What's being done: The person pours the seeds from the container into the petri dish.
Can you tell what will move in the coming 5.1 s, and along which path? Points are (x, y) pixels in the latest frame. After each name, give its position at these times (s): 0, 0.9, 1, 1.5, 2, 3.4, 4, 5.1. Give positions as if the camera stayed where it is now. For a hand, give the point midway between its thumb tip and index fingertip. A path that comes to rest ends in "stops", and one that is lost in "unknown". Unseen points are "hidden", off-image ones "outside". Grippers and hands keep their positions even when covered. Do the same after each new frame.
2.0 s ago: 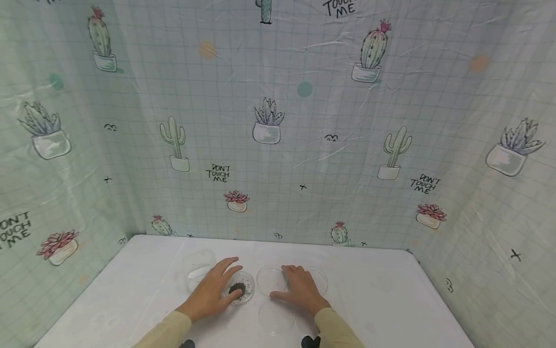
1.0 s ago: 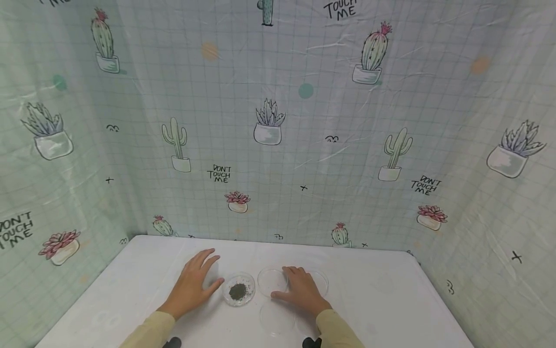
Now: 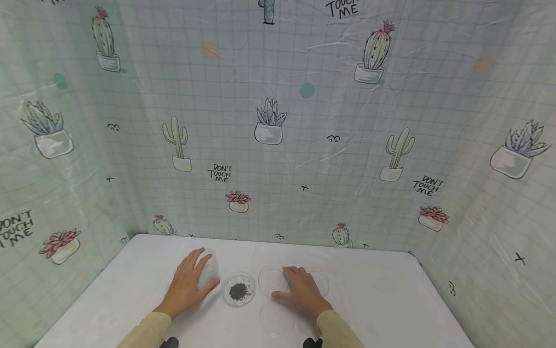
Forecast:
translucent plastic seed container: (203, 270) (201, 269) (201, 269) (201, 269) (203, 268) (213, 262) (219, 261) (230, 260)
left hand: (212, 269) (204, 268) (202, 268) (198, 266) (198, 265) (206, 260) (211, 260) (223, 258)

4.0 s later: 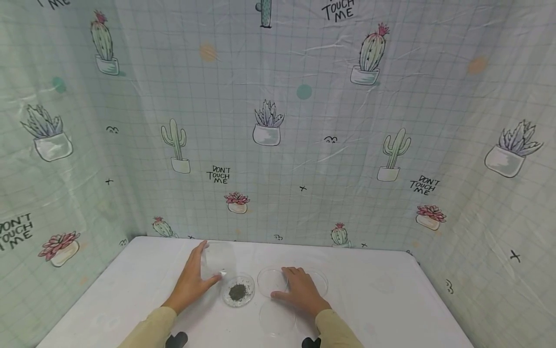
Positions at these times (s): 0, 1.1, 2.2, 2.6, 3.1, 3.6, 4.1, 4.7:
translucent plastic seed container: (218, 262) (229, 261) (238, 260) (241, 260) (246, 260) (251, 261) (256, 262) (260, 264)
left hand: (211, 260) (222, 258) (233, 258) (236, 258) (243, 257) (249, 259) (253, 261) (259, 263)

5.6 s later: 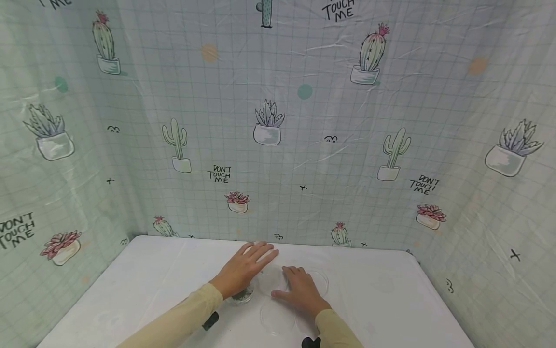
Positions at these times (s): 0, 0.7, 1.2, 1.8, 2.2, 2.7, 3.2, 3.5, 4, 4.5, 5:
translucent plastic seed container: (265, 268) (266, 268) (267, 268) (267, 268) (266, 267) (260, 263) (253, 259) (248, 257) (241, 256) (235, 255) (228, 256)
left hand: (266, 262) (267, 264) (267, 265) (268, 266) (266, 264) (258, 261) (251, 260) (244, 258) (236, 256) (230, 255) (222, 256)

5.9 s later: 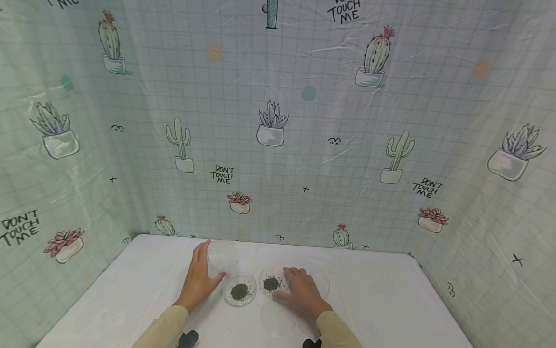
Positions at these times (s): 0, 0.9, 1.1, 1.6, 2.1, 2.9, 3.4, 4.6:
translucent plastic seed container: (222, 258) (214, 262) (213, 263) stops
left hand: (215, 258) (208, 261) (207, 262) (205, 262) (211, 257) (228, 258) (237, 262) (257, 284)

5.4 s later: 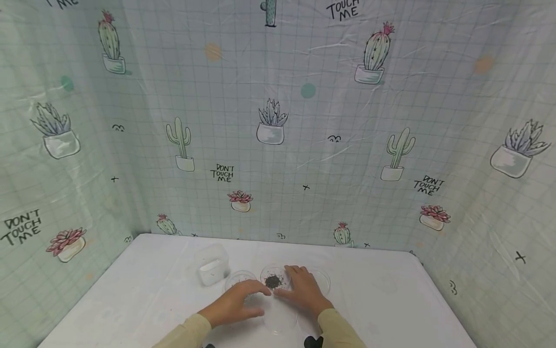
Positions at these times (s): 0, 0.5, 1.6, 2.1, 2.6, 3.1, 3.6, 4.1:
clear round petri dish lid: (280, 317) (280, 317) (280, 317) (278, 318) (275, 322) (268, 322) (265, 297) (271, 286)
left hand: (265, 304) (268, 318) (261, 322) (268, 320) (272, 324) (269, 324) (267, 299) (267, 287)

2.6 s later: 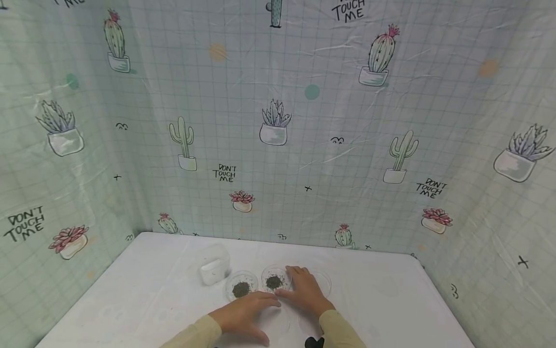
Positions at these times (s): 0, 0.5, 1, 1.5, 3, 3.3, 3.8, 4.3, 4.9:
clear round petri dish lid: (276, 323) (269, 323) (267, 298) (272, 287) (276, 284) stops
left hand: (273, 325) (271, 325) (269, 300) (269, 288) (276, 282) (278, 283) unknown
right hand: (279, 280) (279, 280) (280, 282) (279, 284) (295, 280) (301, 280) (309, 283) (314, 283) (318, 285)

